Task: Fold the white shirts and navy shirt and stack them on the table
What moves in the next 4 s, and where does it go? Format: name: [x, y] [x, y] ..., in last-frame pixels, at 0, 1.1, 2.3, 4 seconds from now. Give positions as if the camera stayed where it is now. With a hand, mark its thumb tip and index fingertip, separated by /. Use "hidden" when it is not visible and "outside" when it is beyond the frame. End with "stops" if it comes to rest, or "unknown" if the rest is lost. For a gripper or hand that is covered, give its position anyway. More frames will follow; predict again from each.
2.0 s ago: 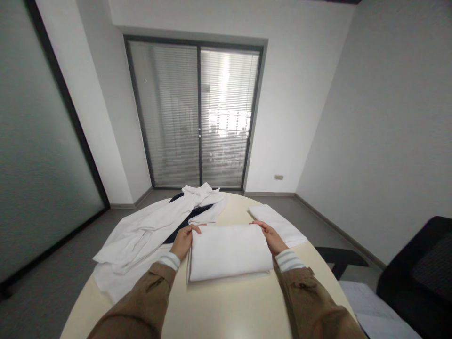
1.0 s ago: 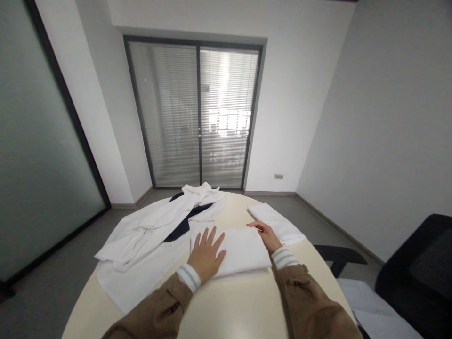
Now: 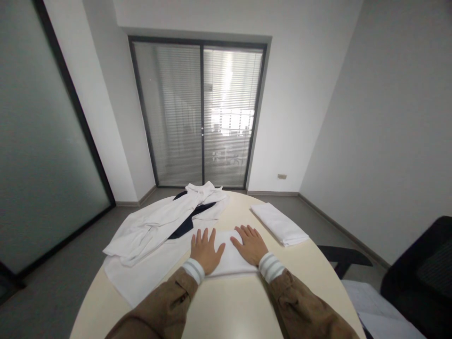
folded white shirt: [228, 252] [231, 252] [231, 244] [283, 219]
left hand: [222, 243]/[213, 229] [226, 249]/[221, 232] [209, 227]/[208, 226] [212, 246]/[215, 238]
right hand: [230, 238]/[235, 227] [236, 235]/[240, 227] [257, 223]/[260, 214] [293, 222]/[308, 221]

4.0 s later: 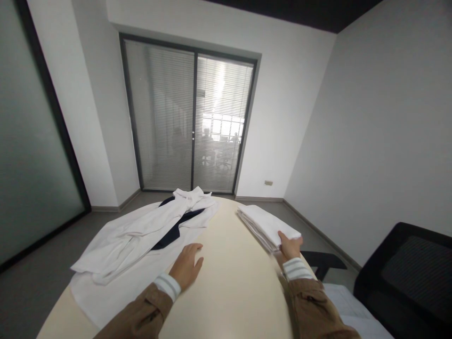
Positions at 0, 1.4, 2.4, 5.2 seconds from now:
white collared shirt: [140, 232] [138, 231] [137, 234] [205, 265]
left hand: [200, 257]/[203, 248] [175, 232]/[174, 224] [170, 222]/[171, 222] unknown
right hand: [279, 229]/[293, 228] [231, 244]/[229, 236] [231, 244]/[229, 237] [257, 253]/[253, 248]

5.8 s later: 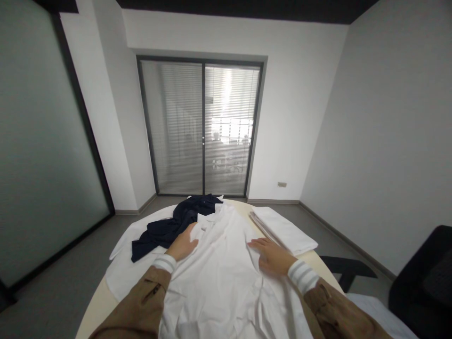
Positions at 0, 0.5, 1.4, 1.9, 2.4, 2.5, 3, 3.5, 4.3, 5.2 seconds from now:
white collared shirt: [222, 274] [225, 275] [222, 269] [219, 265] [213, 263] [212, 261] [209, 258] [208, 263] [213, 270] [220, 272]
left hand: [199, 240]/[200, 225] [211, 241]/[209, 243] [205, 241]/[219, 242] [199, 236]/[201, 217] [185, 220]/[189, 214] [184, 220]/[185, 214] [178, 219]/[181, 217] [182, 231]/[176, 215] [174, 231]/[175, 222] [208, 256]/[210, 239]
right hand: [263, 261]/[248, 247] [255, 256]/[257, 257] [229, 225]/[231, 218] [234, 208]/[234, 209] [226, 225]/[229, 210] [229, 223]/[231, 208] [229, 222]/[228, 204] [227, 225]/[225, 210] [239, 269]/[240, 244] [248, 267]/[245, 247]

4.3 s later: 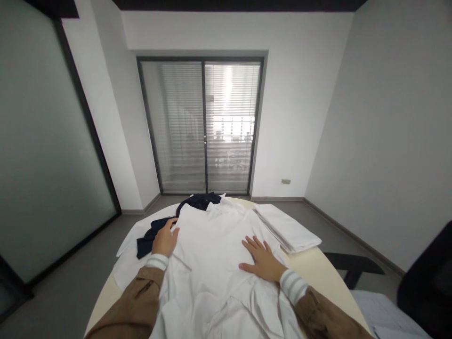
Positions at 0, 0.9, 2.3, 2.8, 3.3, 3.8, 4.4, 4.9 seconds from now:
white collared shirt: [215, 266] [223, 268] [232, 272] [223, 270] [218, 260] [219, 268] [218, 256] [211, 261]
left hand: [177, 229]/[177, 220] [209, 253]/[212, 236] unknown
right hand: [241, 265]/[243, 241] [250, 264]/[247, 244] [264, 274]/[282, 292] [227, 282]/[224, 256] [209, 324]/[198, 289] outside [205, 329]/[201, 277] [213, 269]/[212, 248]

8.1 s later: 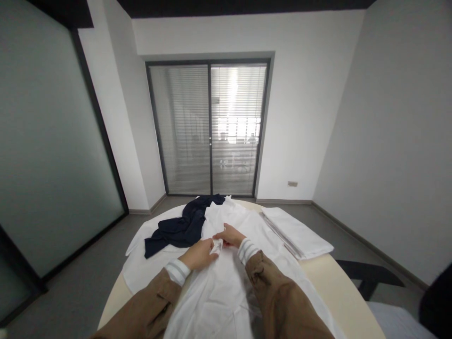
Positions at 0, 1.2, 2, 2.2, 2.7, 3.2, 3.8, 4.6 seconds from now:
white collared shirt: [225, 272] [236, 275] [238, 275] [238, 274] [240, 274] [242, 273] stops
left hand: [216, 256]/[214, 252] [229, 279]/[231, 266] [228, 292]/[225, 271] [229, 300]/[231, 263] [228, 305]/[230, 270] [233, 269]/[229, 245] [235, 254]/[231, 238] [224, 255]/[223, 243]
right hand: [212, 236]/[218, 227] [227, 249]/[223, 242] outside outside [262, 299]/[256, 258] [257, 260]/[258, 242] [258, 247]/[264, 237] [271, 243]/[267, 233]

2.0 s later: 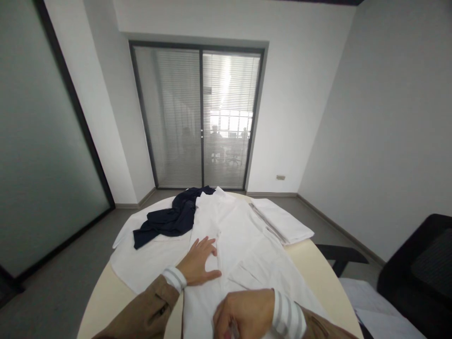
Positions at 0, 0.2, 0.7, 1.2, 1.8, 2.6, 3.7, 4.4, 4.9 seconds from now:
white collared shirt: [227, 261] [228, 260] [230, 260] [232, 259] [234, 259] [233, 259] [221, 263] stops
left hand: [218, 277]/[216, 258] [218, 284]/[221, 251] [217, 288]/[220, 257] [223, 256]/[219, 234] [225, 242]/[221, 228] [215, 243]/[213, 233] [214, 243]/[213, 232] [215, 242]/[221, 237] [215, 242]/[221, 239]
right hand: outside outside [249, 280]/[245, 245] [245, 246]/[248, 230] [247, 235]/[252, 226] [259, 231]/[256, 222] [222, 255]/[220, 241] [224, 309]/[241, 300] outside

